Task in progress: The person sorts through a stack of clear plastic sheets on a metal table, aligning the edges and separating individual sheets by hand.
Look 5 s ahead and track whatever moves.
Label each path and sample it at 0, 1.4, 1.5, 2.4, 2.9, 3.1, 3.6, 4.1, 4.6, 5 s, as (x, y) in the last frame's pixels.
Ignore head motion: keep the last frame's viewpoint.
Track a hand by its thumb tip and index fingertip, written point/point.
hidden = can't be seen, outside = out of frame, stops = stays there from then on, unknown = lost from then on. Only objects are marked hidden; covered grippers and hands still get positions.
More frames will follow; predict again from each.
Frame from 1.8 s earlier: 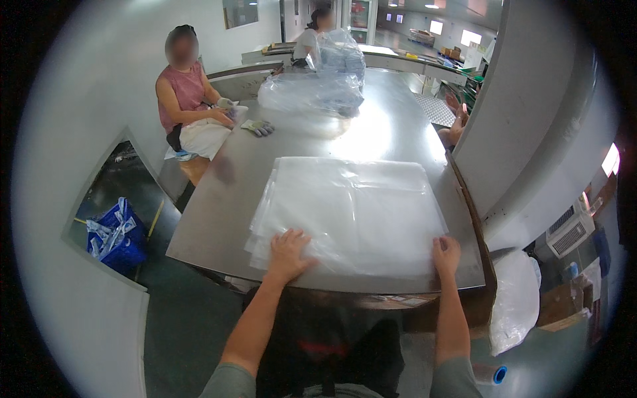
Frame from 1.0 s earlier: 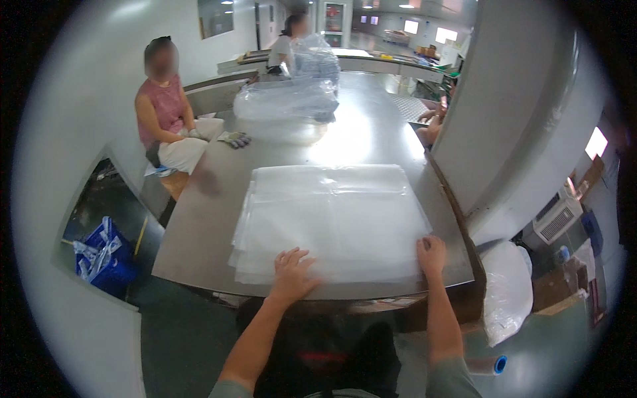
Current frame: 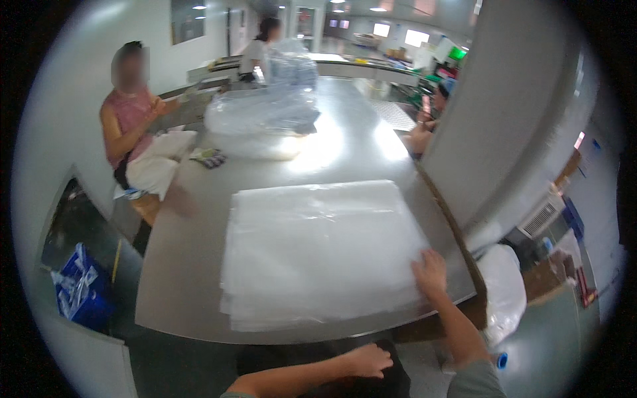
clear plastic sheet: (322, 249) (322, 249) (322, 249) (304, 247) (295, 249) (289, 249) (295, 251) (304, 247) (311, 244) (312, 242)
left hand: (380, 377)/(383, 367) (387, 353)/(387, 344) (385, 354)/(386, 346) (382, 360)/(385, 353) (385, 366)/(389, 357) (384, 364)/(388, 355) (384, 364)/(395, 350) (389, 359)/(395, 350) (376, 358)/(393, 344) (377, 352)/(390, 338)
right hand: (414, 265)/(424, 253) (428, 251)/(429, 233) (409, 254)/(410, 229) (307, 266)/(319, 269) (311, 240)/(320, 234) (298, 292)/(294, 252) (302, 284)/(299, 278) (302, 293)/(295, 285) (295, 296)/(298, 282) (292, 296)/(296, 279)

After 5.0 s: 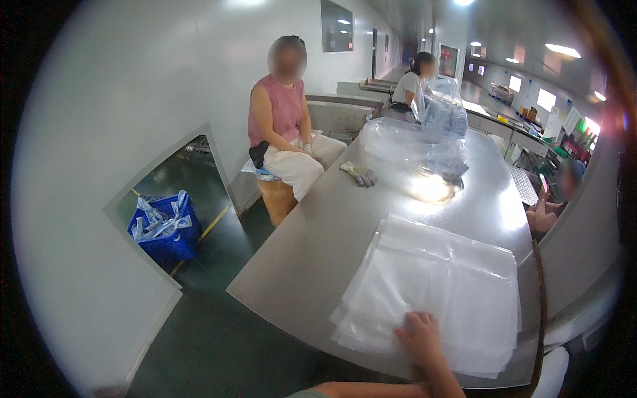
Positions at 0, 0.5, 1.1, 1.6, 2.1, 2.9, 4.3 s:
clear plastic sheet: (438, 291) (440, 290) (439, 292) (440, 287) (430, 285) (413, 293) (406, 294)
right hand: (397, 331)/(408, 318) (397, 325)/(407, 311) (407, 326)/(401, 305) (437, 298)/(431, 287) (431, 301)/(423, 292) (391, 327)/(393, 305) (361, 321)/(375, 296)

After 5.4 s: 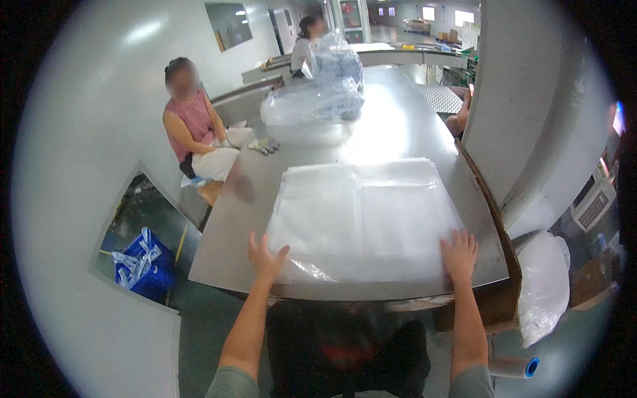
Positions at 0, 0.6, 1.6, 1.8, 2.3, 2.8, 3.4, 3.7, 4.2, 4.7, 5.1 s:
clear plastic sheet: (360, 217) (392, 228) (340, 228) (340, 228) (340, 228) (340, 228) (340, 228) (340, 228) (344, 224) (345, 225) (358, 224)
left hand: (287, 246)/(266, 236) (288, 253)/(269, 242) (300, 254)/(283, 242) (305, 251)/(289, 238) (311, 252)/(293, 240) (309, 253)/(293, 240) (311, 257)/(290, 242) (316, 258)/(284, 238) (312, 259)/(284, 239) (311, 256)/(282, 239) (313, 266)/(287, 240)
right hand: (443, 243)/(457, 231) (443, 243)/(457, 233) (437, 202)/(415, 193) (419, 221)/(406, 219) (399, 220)/(387, 219) (320, 265)/(323, 239) (344, 268)/(354, 244) (435, 231)/(453, 213) (458, 238)/(467, 229) (456, 240)/(466, 226) (455, 239)/(462, 227)

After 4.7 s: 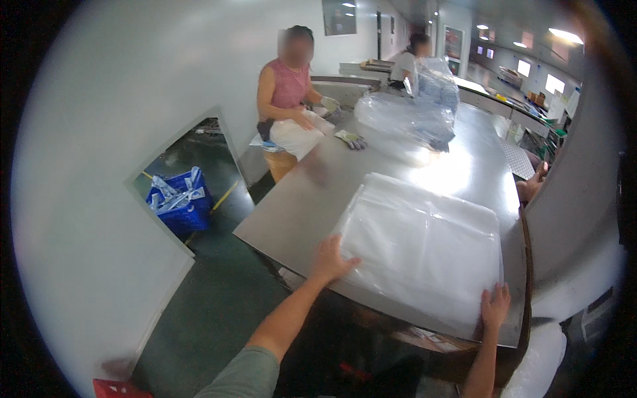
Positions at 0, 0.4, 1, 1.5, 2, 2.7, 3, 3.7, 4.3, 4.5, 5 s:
clear plastic sheet: (422, 243) (435, 246) (447, 247) (445, 252) (440, 247) (437, 245) (434, 242) (426, 243) (423, 240) (418, 238) (448, 252)
left hand: (358, 260)/(336, 233) (356, 270)/(341, 236) (348, 262)/(338, 240) (346, 258)/(338, 241) (351, 262)/(347, 245) (349, 258)/(349, 250) (347, 254)/(346, 243) (337, 253)/(335, 238) (339, 242)/(331, 234) (339, 244)/(335, 240) (320, 230)/(317, 232)
right hand: (486, 293)/(498, 284) (486, 292)/(496, 283) (482, 292)/(492, 281) (478, 295)/(483, 287) (476, 295)/(486, 284) (482, 293)/(485, 290) (488, 277)/(491, 274) (484, 289)/(489, 285) (487, 287)/(484, 285) (487, 287)/(482, 290) (473, 283)/(470, 286)

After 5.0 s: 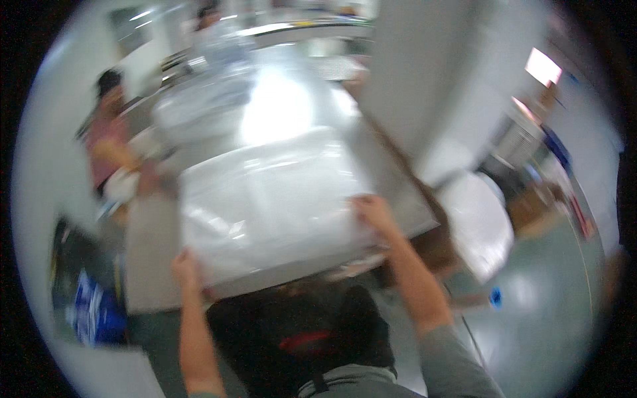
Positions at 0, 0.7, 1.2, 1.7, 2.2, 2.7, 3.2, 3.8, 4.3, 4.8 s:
clear plastic sheet: (273, 201) (263, 199) (260, 201) (258, 201) (258, 197) (257, 198) (260, 196) (260, 199) (257, 199) (264, 201)
left hand: (177, 252)/(178, 255) (190, 245)/(192, 245) (198, 244)/(197, 247) (202, 244)/(206, 248) (199, 238)/(206, 245) (197, 232)/(200, 237) (200, 232)/(200, 232) (194, 233)/(198, 228) (194, 240)/(181, 234) (203, 251)/(194, 243)
right hand: (342, 200)/(344, 204) (362, 202)/(361, 206) (357, 208)/(360, 210) (356, 198)/(355, 206) (358, 191)/(361, 203) (357, 191)/(360, 204) (364, 184)/(365, 187) (357, 183)/(357, 189) (359, 187)/(365, 184) (353, 202)/(363, 187)

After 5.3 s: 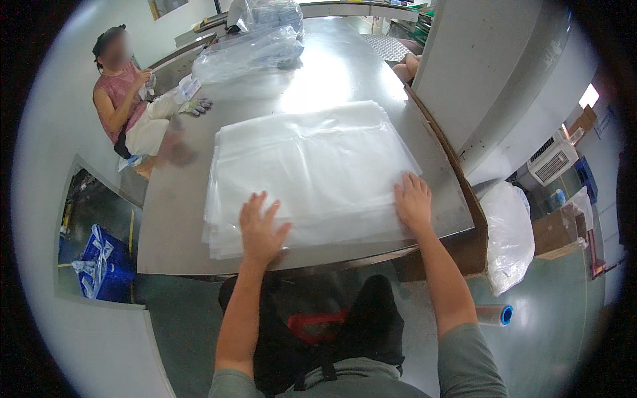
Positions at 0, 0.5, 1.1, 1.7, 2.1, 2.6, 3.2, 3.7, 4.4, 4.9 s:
clear plastic sheet: (311, 173) (305, 173) (305, 174) (302, 170) (298, 167) (297, 168) (290, 174) (301, 169) (303, 172) (308, 172)
left hand: (284, 221)/(271, 201) (304, 226)/(296, 210) (295, 215)/(292, 210) (299, 214)/(300, 207) (300, 213)/(296, 212) (298, 215)/(296, 214) (302, 220)/(300, 210) (308, 220)/(306, 213) (302, 221)/(303, 217) (303, 224)/(297, 214)
right hand: (396, 188)/(406, 174) (394, 190)/(405, 176) (397, 191)/(406, 175) (406, 197)/(403, 187) (408, 199)/(402, 182) (401, 195)/(401, 189) (303, 228)/(288, 197) (312, 228)/(306, 213) (317, 205)/(313, 191) (276, 238)/(269, 227)

